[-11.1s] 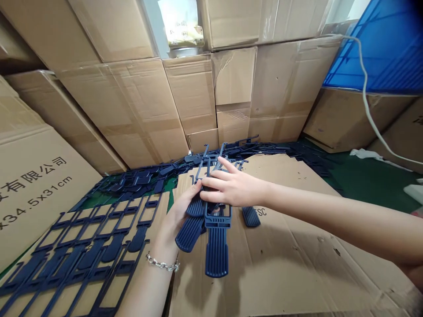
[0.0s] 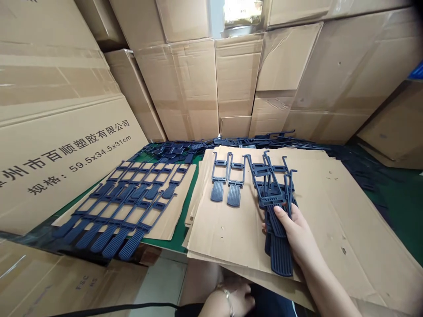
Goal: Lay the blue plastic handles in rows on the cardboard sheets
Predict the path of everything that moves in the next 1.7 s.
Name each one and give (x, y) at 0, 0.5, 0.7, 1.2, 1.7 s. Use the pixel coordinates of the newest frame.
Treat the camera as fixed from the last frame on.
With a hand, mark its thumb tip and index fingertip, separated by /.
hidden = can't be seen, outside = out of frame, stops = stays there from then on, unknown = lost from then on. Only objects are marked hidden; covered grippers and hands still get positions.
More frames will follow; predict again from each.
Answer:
bunch of blue plastic handles: (277, 220) (256, 219) (246, 212) (237, 216) (219, 225)
blue plastic handle: hidden hidden hidden (247, 203) (343, 203)
left hand: (269, 297)/(268, 296) (248, 223)/(257, 208) (244, 220)/(251, 208) (250, 222)/(247, 214) (232, 222)/(224, 217)
right hand: (275, 205)/(276, 206) (263, 213)/(256, 199) (253, 213)/(250, 201) (251, 211)/(256, 199) (345, 213)/(351, 201)

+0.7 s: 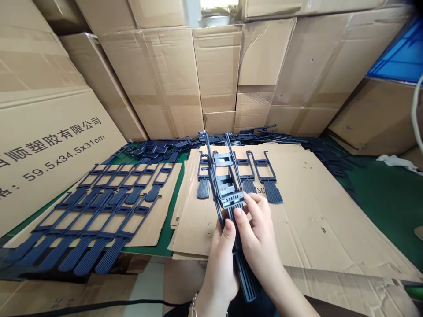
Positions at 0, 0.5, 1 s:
bunch of blue plastic handles: (231, 210) (222, 214) (204, 226)
blue plastic handle: hidden (232, 200) (318, 191)
left hand: (228, 218)/(236, 205) (235, 219)/(232, 211) (216, 221)/(209, 216)
right hand: (237, 210)/(234, 197) (235, 208)/(240, 195) (320, 200)/(325, 188)

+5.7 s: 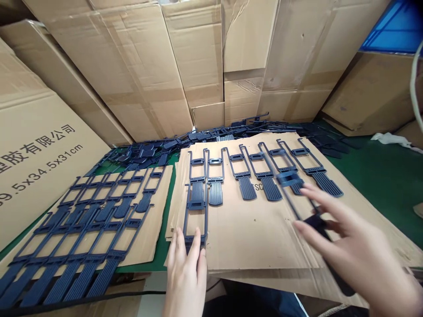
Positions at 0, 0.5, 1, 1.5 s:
blue plastic handle: (307, 216) (248, 229) (225, 232) (227, 229)
right hand: (298, 220)/(301, 192) (246, 237)/(245, 208) (227, 248)/(217, 204) (224, 251)/(209, 202)

